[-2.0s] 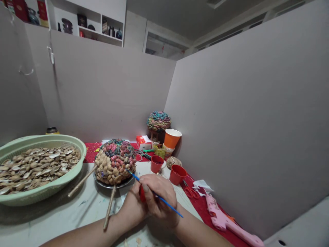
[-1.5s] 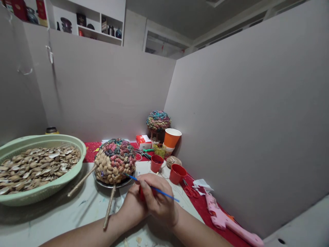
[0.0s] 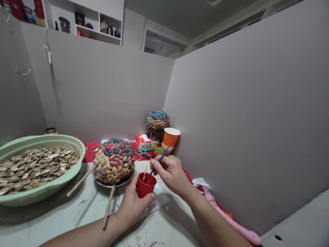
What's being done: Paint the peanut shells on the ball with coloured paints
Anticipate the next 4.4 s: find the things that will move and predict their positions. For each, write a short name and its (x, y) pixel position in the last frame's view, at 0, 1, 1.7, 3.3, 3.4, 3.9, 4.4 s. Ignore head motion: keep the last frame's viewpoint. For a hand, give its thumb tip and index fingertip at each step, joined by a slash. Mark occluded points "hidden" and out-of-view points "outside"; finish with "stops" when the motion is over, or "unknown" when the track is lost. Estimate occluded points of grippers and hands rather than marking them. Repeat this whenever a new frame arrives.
blue paintbrush: (157, 164) (152, 154) (145, 154) (149, 171) (148, 170) (150, 168) (144, 170)
left hand: (152, 194)/(149, 179) (151, 192)/(146, 178) (152, 194)/(149, 181) (157, 195)/(152, 176) (157, 196)/(152, 176) (158, 195)/(153, 177) (157, 185)/(153, 175)
right hand: (151, 159)/(154, 172) (151, 145)/(152, 155) (141, 147)/(143, 156) (139, 167)/(134, 170) (139, 167)/(134, 169) (141, 165)/(136, 168) (136, 167)/(131, 168)

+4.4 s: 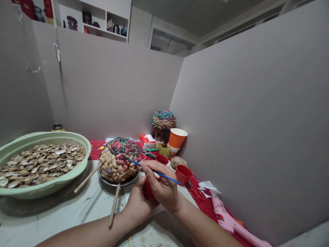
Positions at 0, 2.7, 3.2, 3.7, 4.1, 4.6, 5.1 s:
blue paintbrush: (152, 170) (151, 169) (151, 172) (156, 171) (186, 173) (208, 195) (194, 163)
right hand: (144, 167)/(138, 168) (141, 164)/(137, 165) (141, 168)/(136, 170) (146, 167)/(141, 171) (170, 165)/(165, 158) (191, 187)/(193, 173) (181, 170)/(187, 155)

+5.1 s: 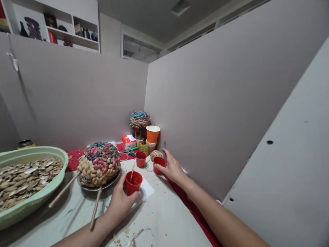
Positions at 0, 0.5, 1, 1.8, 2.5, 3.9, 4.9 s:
blue paintbrush: (166, 154) (166, 154) (173, 154) (174, 154) (184, 151) (168, 169) (158, 170)
red paint cup with wooden stirrer: (134, 183) (135, 182) (145, 180) (151, 173) (155, 167) (156, 162) (156, 162)
red cup of dark paint: (159, 165) (160, 163) (167, 163) (168, 163) (176, 159) (160, 181) (131, 188)
left hand: (138, 191)/(135, 175) (140, 193)/(137, 176) (149, 190)/(147, 176) unknown
right hand: (157, 163)/(161, 149) (158, 163)/(161, 148) (163, 162)/(168, 147) (164, 161)/(169, 147) (171, 156)/(179, 143) (160, 185)/(158, 159) (149, 168)/(143, 164)

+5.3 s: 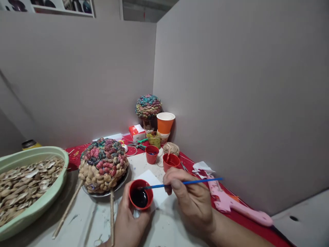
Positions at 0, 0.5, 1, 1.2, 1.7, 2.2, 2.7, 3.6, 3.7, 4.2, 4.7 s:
blue paintbrush: (180, 183) (159, 189) (166, 180) (165, 181) (154, 178) (152, 173) (155, 169) (159, 163) (157, 164) (153, 164) (154, 166)
red cup of dark paint: (140, 196) (143, 196) (140, 193) (139, 192) (137, 196) (134, 191) (134, 189) (131, 185) stops
left hand: (150, 203)/(141, 183) (150, 202)/(142, 183) (149, 202)/(139, 182) (147, 201)/(139, 181) (145, 207)/(138, 183) (145, 202)/(135, 181) (146, 197)/(133, 179) (142, 190)/(132, 182) (142, 190)/(132, 182) (143, 189)/(134, 180) (143, 188)/(134, 179)
right hand: (170, 180)/(164, 187) (149, 188)/(152, 199) (157, 177)/(157, 187) (157, 177)/(157, 188) (148, 173)/(151, 182) (148, 169)/(150, 174) (158, 157)/(157, 165) (161, 159)/(156, 164) (159, 160)/(153, 166) (154, 163)/(147, 164) (155, 163)/(149, 165)

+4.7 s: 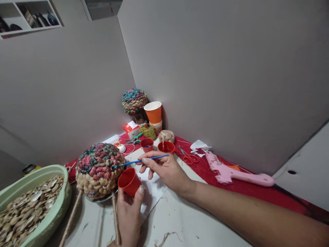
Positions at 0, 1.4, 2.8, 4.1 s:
blue paintbrush: (142, 161) (140, 170) (145, 165) (148, 166)
right hand: (141, 158)/(138, 161) (139, 169)/(138, 170) (144, 164)/(141, 167) (145, 166)/(139, 168)

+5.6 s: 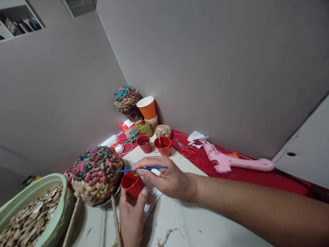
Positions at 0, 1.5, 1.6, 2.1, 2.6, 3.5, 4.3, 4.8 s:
blue paintbrush: (143, 169) (143, 158) (141, 158) (135, 160) (136, 160) (139, 159) (135, 170) (136, 168)
right hand: (139, 170)/(132, 173) (136, 151)/(142, 156) (137, 151)/(141, 158) (132, 158)/(132, 162) (134, 156)/(134, 161) (134, 158)/(135, 162) (131, 171)/(130, 172) (133, 168)/(132, 170)

